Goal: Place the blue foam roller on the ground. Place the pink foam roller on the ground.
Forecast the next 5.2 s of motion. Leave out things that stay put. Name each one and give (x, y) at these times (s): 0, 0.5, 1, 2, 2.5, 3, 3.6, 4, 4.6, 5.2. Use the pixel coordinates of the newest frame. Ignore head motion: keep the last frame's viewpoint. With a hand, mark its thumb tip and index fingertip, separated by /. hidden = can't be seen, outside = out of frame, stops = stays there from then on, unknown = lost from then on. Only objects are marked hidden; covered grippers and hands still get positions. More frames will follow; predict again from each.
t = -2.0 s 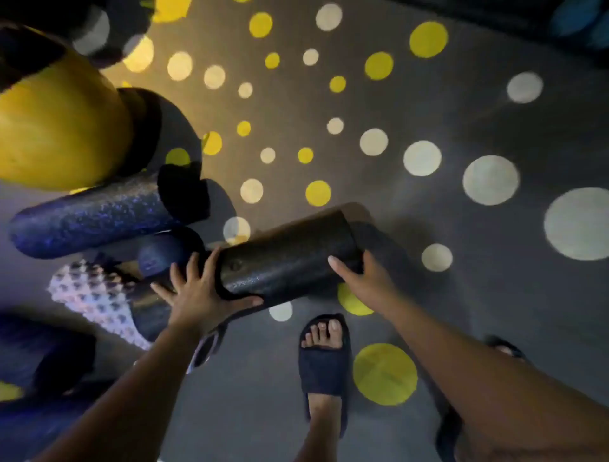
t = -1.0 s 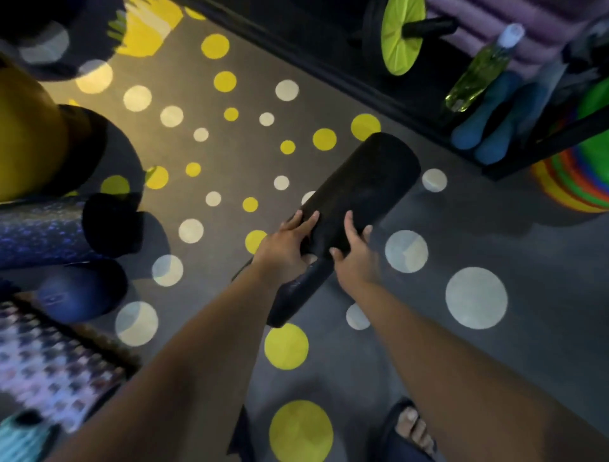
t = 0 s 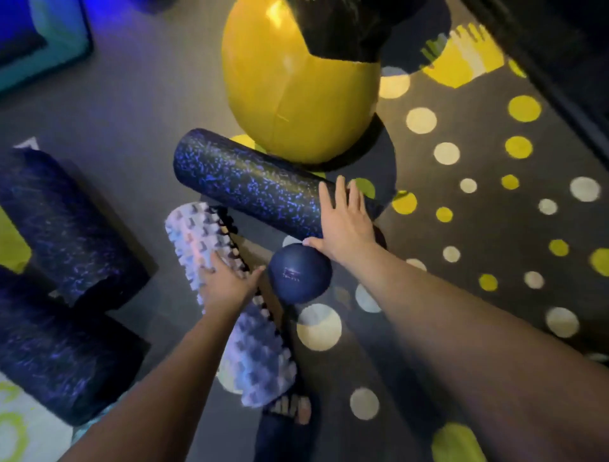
long blue-speckled foam roller: (271, 191) (274, 186) (311, 209) (386, 213) (527, 299) (544, 297) outside outside outside hidden
pink knobby foam roller: (231, 303) (219, 316) (239, 293) (220, 278) stops
left hand: (267, 266)/(210, 251) (215, 267)/(173, 260) (244, 244)/(169, 229) (313, 189)/(281, 198) (477, 273)/(423, 266) (516, 352)/(555, 262) outside outside outside (247, 219)/(231, 204)
right hand: (302, 241)/(327, 179) (300, 241)/(313, 167) (355, 242)/(375, 197) (508, 320)/(529, 237) outside outside outside outside outside (356, 215)/(371, 197)

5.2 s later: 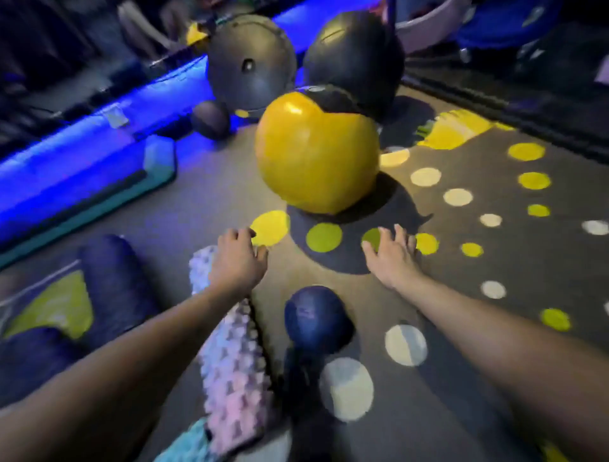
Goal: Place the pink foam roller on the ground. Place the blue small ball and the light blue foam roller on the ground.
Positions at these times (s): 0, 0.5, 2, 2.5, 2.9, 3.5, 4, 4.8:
pink knobby foam roller: (228, 352) (231, 342) outside (446, 268) (502, 245) (507, 243) stops
light blue knobby foam roller: (186, 446) (186, 446) (186, 446) (186, 446) outside (189, 373) (243, 264) (469, 224)
small dark blue ball: (315, 319) (315, 319) (315, 319) (315, 319) (315, 319) (311, 318) (341, 290) (449, 292)
left hand: (260, 249)/(248, 240) (250, 320)/(224, 316) (429, 258)/(434, 247) (195, 370)/(174, 346) outside/(226, 402) (273, 354)/(267, 304) (276, 270)/(239, 239) (427, 234)/(403, 238)
right hand: (366, 243)/(381, 229) (248, 324)/(264, 319) (554, 269)/(564, 246) (330, 261)/(354, 243) (390, 259)/(436, 248) (313, 346)/(293, 275) (340, 323)/(325, 264) (426, 320)/(436, 266)

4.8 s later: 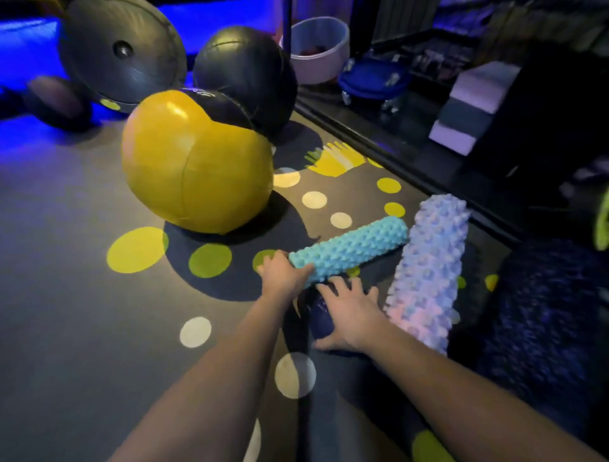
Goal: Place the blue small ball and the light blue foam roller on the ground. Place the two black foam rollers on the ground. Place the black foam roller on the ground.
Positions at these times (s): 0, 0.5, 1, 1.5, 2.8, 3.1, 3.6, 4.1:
pink knobby foam roller: (428, 274) (428, 274) (428, 274) (428, 274) (428, 274) (428, 274) (438, 289) (432, 298)
small dark blue ball: (333, 314) (327, 318) hidden hidden (337, 348) stops
black foam roller with blue speckles: outside outside outside outside (524, 190) (608, 328) outside outside
left hand: (313, 257)/(291, 261) (257, 279)/(245, 266) outside outside (523, 226)/(502, 206) outside (464, 382)/(464, 334) (430, 353)/(440, 303)
right hand: (313, 347)/(322, 289) (316, 358)/(321, 290) outside outside (566, 239)/(579, 249) outside outside (566, 309)/(582, 300)

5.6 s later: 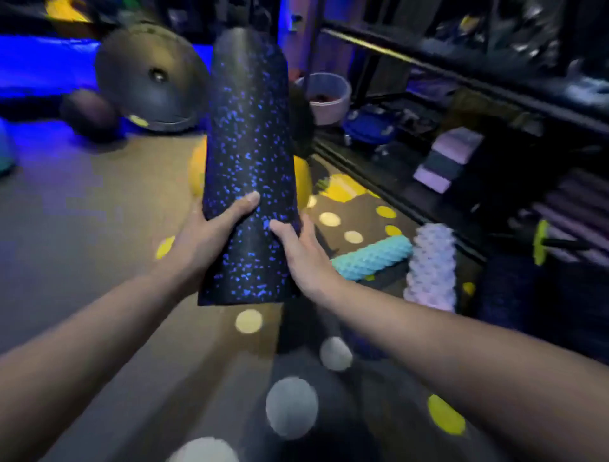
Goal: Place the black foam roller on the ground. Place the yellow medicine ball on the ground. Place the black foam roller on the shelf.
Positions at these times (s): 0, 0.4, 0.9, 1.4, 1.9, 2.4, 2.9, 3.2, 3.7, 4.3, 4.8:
black foam roller with blue speckles: (249, 171) (480, 248) (471, 282) (483, 270) stops
yellow and black 2 kg medicine ball: (249, 176) (249, 176) (249, 176) (249, 176) (249, 176) (249, 176) (266, 182) (336, 169) (341, 167) stops
left hand: (258, 197)/(246, 195) (554, 260)/(515, 248) (491, 271)/(486, 265) (315, 252)/(316, 243) (243, 179)/(237, 179) (198, 69)/(183, 87) (272, 100)/(263, 112) (323, 111)/(318, 120) (273, 47)/(276, 61) outside/(340, 16) outside
right hand: (266, 219)/(288, 205) (546, 254)/(526, 259) (522, 292)/(522, 290) (386, 270)/(375, 256) (323, 221)/(318, 210) (281, 107)/(298, 135) (331, 182)/(321, 207) (363, 160)/(364, 190) (307, 80)/(331, 99) (339, 37)/(361, 71) unknown

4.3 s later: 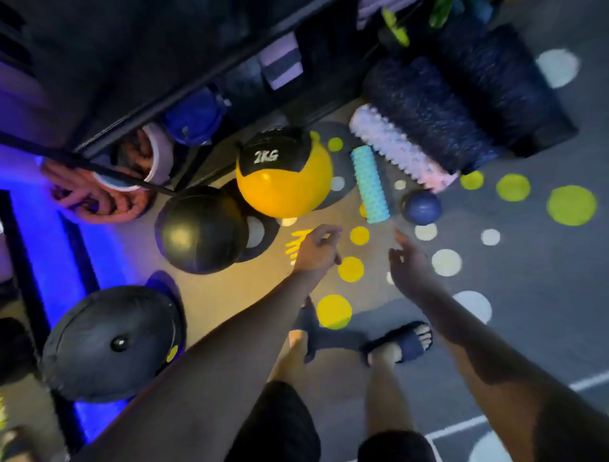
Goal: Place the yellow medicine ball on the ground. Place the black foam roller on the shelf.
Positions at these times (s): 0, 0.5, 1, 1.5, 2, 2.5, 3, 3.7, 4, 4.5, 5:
left hand: (340, 233)/(343, 233) (581, 235)/(586, 228) outside outside outside outside outside unknown
right hand: (396, 253)/(398, 234) outside outside outside outside outside outside unknown

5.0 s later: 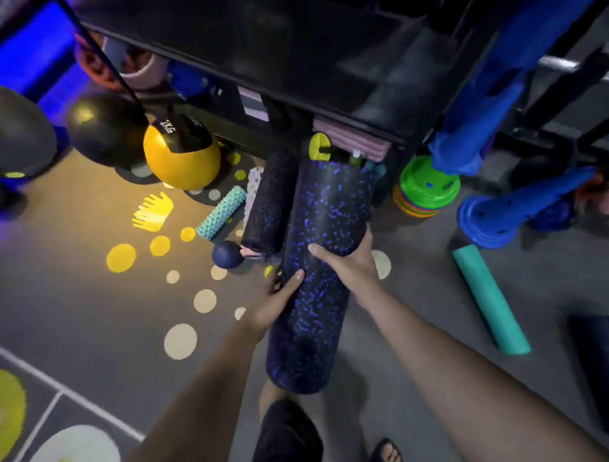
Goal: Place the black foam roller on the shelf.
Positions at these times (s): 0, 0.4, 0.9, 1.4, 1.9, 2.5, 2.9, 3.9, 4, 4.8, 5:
plain black foam roller: (344, 252) (344, 252) (344, 252) (344, 252) (344, 252) (344, 252) (344, 252) (344, 252) (344, 252) (387, 269) (390, 267)
black foam roller with blue speckles: (319, 274) (287, 227) (303, 210) (315, 219) stops
black foam roller with blue speckles: (592, 367) (592, 367) (592, 367) (592, 367) (592, 367) (592, 367) (605, 376) (482, 281) (433, 269) (354, 247) (357, 243)
left hand: (305, 274)/(290, 257) (287, 215)/(270, 204) (283, 225)/(288, 219) (359, 253)/(361, 247) (539, 326)/(532, 317) outside/(598, 324) outside (480, 270)/(456, 272) (419, 274)/(411, 280) (343, 276)/(343, 290) (360, 282)/(345, 286)
right hand: (309, 253)/(355, 221) (296, 197)/(300, 211) (311, 211)/(310, 218) (409, 257)/(406, 260) (583, 374)/(585, 374) outside outside (544, 280)/(553, 285) (472, 267)/(480, 266) (393, 274)/(401, 269) (402, 274)/(407, 272)

